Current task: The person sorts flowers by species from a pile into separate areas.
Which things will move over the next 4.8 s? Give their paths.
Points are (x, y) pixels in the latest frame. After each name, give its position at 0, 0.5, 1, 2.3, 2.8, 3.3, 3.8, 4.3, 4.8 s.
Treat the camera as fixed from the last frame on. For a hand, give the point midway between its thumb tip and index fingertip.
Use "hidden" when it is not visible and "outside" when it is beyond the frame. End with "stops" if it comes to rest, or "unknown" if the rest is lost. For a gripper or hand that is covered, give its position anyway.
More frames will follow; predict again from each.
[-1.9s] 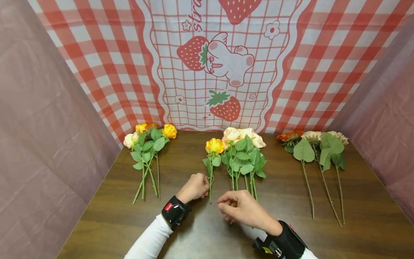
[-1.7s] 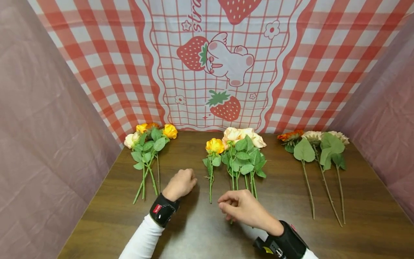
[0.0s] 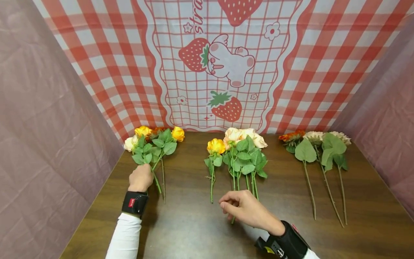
long-stemmed yellow rose: (162, 153) (169, 157) (171, 158) (172, 147) (171, 140) (178, 141) (203, 145) (227, 163) (223, 164)
left hand: (153, 173) (160, 170) (160, 173) (169, 165) (170, 160) (180, 158) (206, 172) (230, 192) (227, 192)

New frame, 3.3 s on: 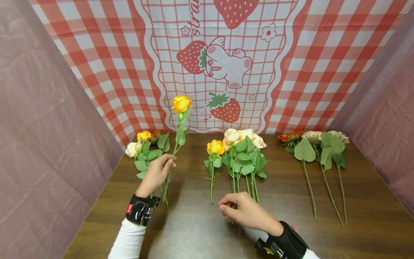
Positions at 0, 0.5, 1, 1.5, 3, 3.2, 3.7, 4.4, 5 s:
long-stemmed yellow rose: (177, 142) (201, 146) (226, 163) (222, 164) (206, 166) stops
orange sunflower: (162, 155) (162, 155) (162, 155) (162, 155) (162, 155) (162, 155) (162, 155) (164, 151) (180, 134)
left hand: (180, 159) (206, 173) (229, 193) (226, 192) (207, 186) (208, 186) (185, 175) (169, 176) (190, 168)

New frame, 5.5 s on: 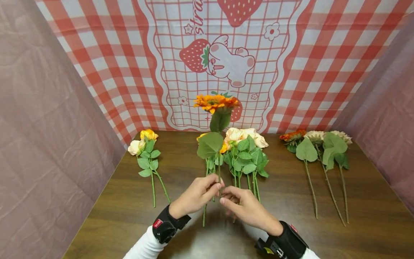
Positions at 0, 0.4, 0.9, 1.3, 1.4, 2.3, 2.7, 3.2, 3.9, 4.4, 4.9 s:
orange sunflower: (218, 142) (224, 145) (263, 134) (296, 143) (296, 145) (298, 154) stops
left hand: (226, 186) (231, 186) (227, 182) (227, 181) (227, 181) (229, 186) (230, 186) (230, 187) (229, 187) (206, 176) (160, 175)
right hand: (223, 198) (227, 201) (260, 182) (294, 182) (296, 183) (309, 192) (312, 195) (310, 197) (309, 195) (300, 185) (291, 188)

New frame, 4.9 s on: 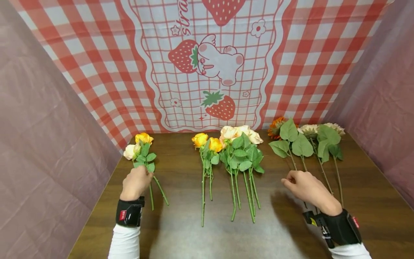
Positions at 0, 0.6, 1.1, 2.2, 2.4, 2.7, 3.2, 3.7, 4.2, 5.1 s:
cream rose: (144, 165) (143, 166) (149, 160) (159, 161) (159, 156) (157, 146) (201, 145) (226, 157) (236, 153) (240, 158)
leafy yellow rose: (146, 157) (146, 157) (153, 154) (165, 153) (163, 156) stops
left hand: (155, 177) (153, 183) (155, 177) (169, 182) (166, 178) (167, 172) (206, 176) (231, 193) (225, 185) (217, 180)
right hand: (286, 182) (282, 184) (281, 184) (278, 185) (278, 186) (275, 186) (247, 191) (231, 206) (240, 195) (249, 192)

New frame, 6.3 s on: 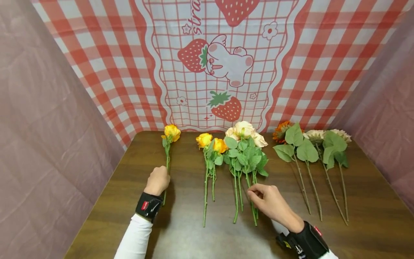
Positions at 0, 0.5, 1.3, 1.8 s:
leafy yellow rose: (168, 155) (193, 139) (228, 155) hidden
left hand: (170, 177) (198, 173) (234, 198) unknown
right hand: (250, 192) (239, 193) (232, 205) unknown

